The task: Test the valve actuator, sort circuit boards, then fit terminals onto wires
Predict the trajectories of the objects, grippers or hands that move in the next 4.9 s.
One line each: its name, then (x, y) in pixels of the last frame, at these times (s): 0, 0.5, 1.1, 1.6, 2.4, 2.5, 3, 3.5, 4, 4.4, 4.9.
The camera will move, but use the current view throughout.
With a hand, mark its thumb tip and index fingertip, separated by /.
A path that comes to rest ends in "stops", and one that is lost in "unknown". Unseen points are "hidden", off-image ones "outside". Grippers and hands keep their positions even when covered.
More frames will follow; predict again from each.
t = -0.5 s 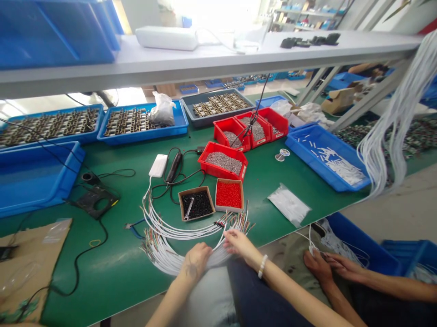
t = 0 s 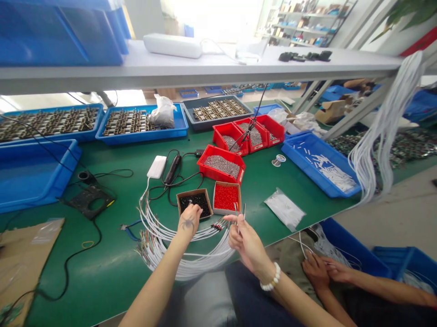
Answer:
white multi-core cable: (222, 252) (225, 259) (226, 243) (233, 248) (223, 249) (225, 249) (227, 259) (243, 258) (242, 256) (226, 246) (241, 245)
small black sleeve: hidden hidden (217, 232) (226, 239) (220, 244) (223, 246) hidden hidden hidden hidden hidden
small red ring: hidden hidden hidden hidden hidden hidden hidden hidden (226, 196) (232, 224) (238, 239)
left hand: (204, 214)/(202, 211) (209, 203)/(206, 199) (219, 233)/(217, 226) (233, 244)/(226, 237) (205, 227)/(207, 230) (220, 234)/(219, 235) (220, 202)/(220, 204) (234, 207)/(233, 200) (232, 198)/(230, 195) (231, 218)/(229, 217) (236, 238)/(237, 235)
right hand: (238, 214)/(225, 219) (244, 226)/(232, 233) (229, 245)/(245, 269) (231, 251)/(251, 275) (228, 249)/(216, 262) (228, 249)/(226, 271) (240, 239)/(231, 245) (266, 231)/(254, 233) (264, 225)/(251, 222) (245, 233)/(243, 250) (246, 247)/(253, 270)

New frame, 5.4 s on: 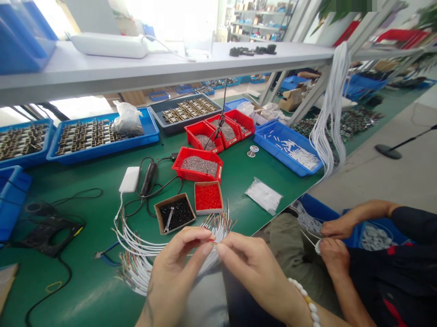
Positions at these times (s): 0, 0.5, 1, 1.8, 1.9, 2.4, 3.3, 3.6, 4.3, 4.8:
white multi-core cable: (216, 243) (202, 257) (200, 266) (203, 273) (219, 277) (172, 252) (171, 248) (171, 248) hidden hidden
small black sleeve: hidden (204, 256) (207, 255) (213, 253) (224, 233) (212, 229) hidden hidden hidden hidden
small red ring: (213, 241) (200, 252) (204, 252) (211, 249) (222, 228) (214, 226) hidden hidden hidden hidden
white multi-core cable: hidden hidden hidden hidden hidden hidden (213, 256) (205, 266) (204, 252) (202, 254)
left hand: (210, 244)/(208, 234) (185, 235)/(184, 242) (202, 240)/(200, 252) (206, 250)/(209, 252) (226, 259)/(232, 245) (153, 254)/(156, 258) (208, 253)/(206, 257) (185, 217)/(183, 213) (187, 223)/(184, 218) (186, 213)/(189, 213)
right hand: (216, 246)/(227, 270) (207, 258)/(198, 272) (209, 254)/(209, 265) (214, 254)/(211, 247) (227, 229)/(219, 221) (211, 223)/(213, 222) (216, 239)/(215, 246) (222, 229)/(214, 231) (222, 228)/(210, 233) (218, 232)/(217, 249)

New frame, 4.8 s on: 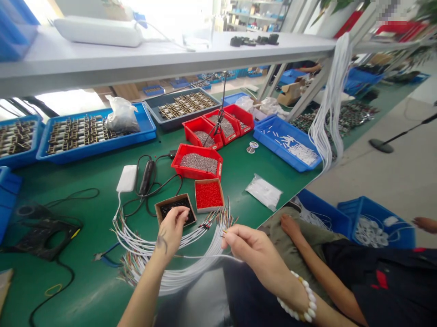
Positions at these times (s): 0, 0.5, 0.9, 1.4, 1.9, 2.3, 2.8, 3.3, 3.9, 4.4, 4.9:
white multi-core cable: (208, 256) (211, 266) (210, 267) (212, 265) (218, 259) (206, 251) (212, 265) (229, 261) (219, 253) (212, 255) (213, 259)
small black sleeve: (187, 212) (196, 225) (209, 246) (212, 252) (214, 257) (193, 243) (223, 246) hidden hidden hidden hidden
small red ring: hidden hidden hidden hidden hidden hidden hidden hidden (215, 234) (207, 254) (210, 256)
left hand: (187, 212)/(190, 212) (208, 248)/(218, 245) (209, 247)/(213, 244) (210, 252)/(215, 247) (218, 260)/(217, 253) (193, 241)/(196, 242) (205, 225)/(211, 229) (214, 197)/(211, 192) (215, 236)/(217, 232) (203, 251)/(202, 248) (210, 255)/(208, 252)
right hand: (224, 233)/(223, 251) (217, 246)/(217, 267) (217, 256)/(223, 282) (217, 258)/(221, 281) (218, 257)/(222, 283) (214, 256)/(207, 274) (225, 243)/(221, 258) (255, 222)/(242, 220) (226, 233)/(222, 247) (214, 252)/(216, 270) (216, 262)/(220, 281)

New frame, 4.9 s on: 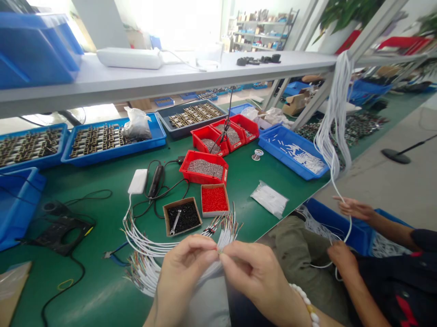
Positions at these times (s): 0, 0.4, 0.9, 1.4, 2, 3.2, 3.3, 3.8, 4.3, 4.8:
white multi-core cable: (219, 254) (219, 257) (218, 257) (212, 262) (208, 264) (208, 245) (228, 273) (182, 248) (175, 252) (175, 252)
small black sleeve: hidden hidden hidden hidden hidden (216, 257) (233, 234) (208, 232) hidden hidden
small red ring: (216, 251) (213, 252) (209, 255) (205, 257) (199, 257) (213, 253) (232, 229) (211, 230) hidden hidden
left hand: (216, 250)/(214, 248) (214, 260)/(214, 259) (211, 254)/(212, 256) (200, 245)/(206, 252) (193, 245)/(198, 260) (211, 259)/(212, 249) (227, 266)/(233, 252) (173, 250)/(175, 249) (218, 261)/(216, 257) (212, 258)/(212, 258)
right hand: (222, 257)/(225, 276) (218, 255)/(218, 281) (228, 253)/(206, 253) (219, 263)/(209, 276) (214, 272)/(210, 286) (217, 254)/(211, 244) (235, 229)/(222, 220) (210, 224)/(209, 226) (231, 227)/(230, 229) (224, 232)/(222, 236)

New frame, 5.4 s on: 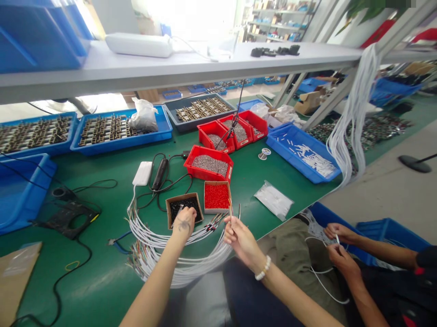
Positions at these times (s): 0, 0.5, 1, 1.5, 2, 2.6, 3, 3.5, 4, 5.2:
white multi-core cable: (218, 254) (211, 256) (210, 249) (213, 249) (217, 248) (216, 253) (198, 250) (207, 266) (225, 256) (213, 255)
small black sleeve: hidden hidden (201, 235) (206, 241) (209, 246) (213, 249) (186, 239) hidden hidden hidden
white multi-core cable: (224, 256) (220, 263) (228, 247) (229, 266) (235, 257) (230, 258) (216, 250) (219, 272) (232, 268) (241, 258)
left hand: (202, 219)/(200, 215) (198, 204)/(196, 201) (199, 234)/(202, 231) (204, 239)/(205, 233) (205, 242)/(210, 241) (210, 249)/(213, 245) (185, 237)/(189, 238) (195, 205)/(201, 209) (226, 204)/(224, 199) (186, 228)/(192, 225)
right hand: (231, 218)/(225, 223) (227, 226)/(227, 228) (217, 244)/(221, 262) (216, 253)/(226, 273) (222, 252)/(230, 270) (216, 253)/(221, 273) (211, 250)/(203, 268) (217, 246)/(211, 254) (236, 240)/(222, 244) (228, 263)/(211, 250)

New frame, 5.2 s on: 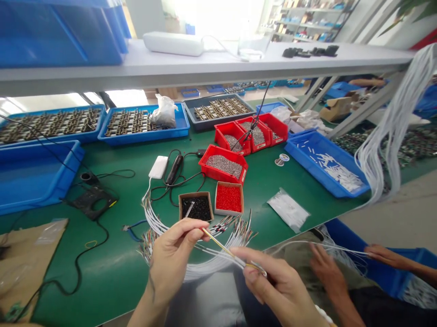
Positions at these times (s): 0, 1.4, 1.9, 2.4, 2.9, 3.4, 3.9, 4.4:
white multi-core cable: (236, 261) (232, 268) (236, 267) (254, 272) (199, 241) (205, 242) (205, 242) hidden
small black sleeve: hidden hidden (236, 256) (255, 238) hidden hidden hidden hidden
small red ring: (203, 230) hidden (233, 251) (255, 234) hidden hidden hidden hidden
white multi-core cable: (258, 267) (249, 266) (251, 255) (257, 277) (245, 275) (241, 270) (236, 254) (244, 247)
small black sleeve: hidden hidden hidden hidden hidden hidden (214, 207) (235, 240)
left hand: (202, 227)/(209, 226) (223, 245)/(225, 256) (229, 249)/(227, 247) (243, 262)/(247, 268) (192, 241)/(192, 247) (208, 212)/(205, 207) (216, 208)/(215, 207) (236, 241)/(236, 234)
right hand: (243, 269)/(226, 254) (238, 266)/(236, 274) (241, 257)/(231, 246) (255, 240)/(242, 236) (254, 217)/(246, 217) (256, 226)/(244, 230) (251, 237)/(244, 251) (247, 250)/(244, 266)

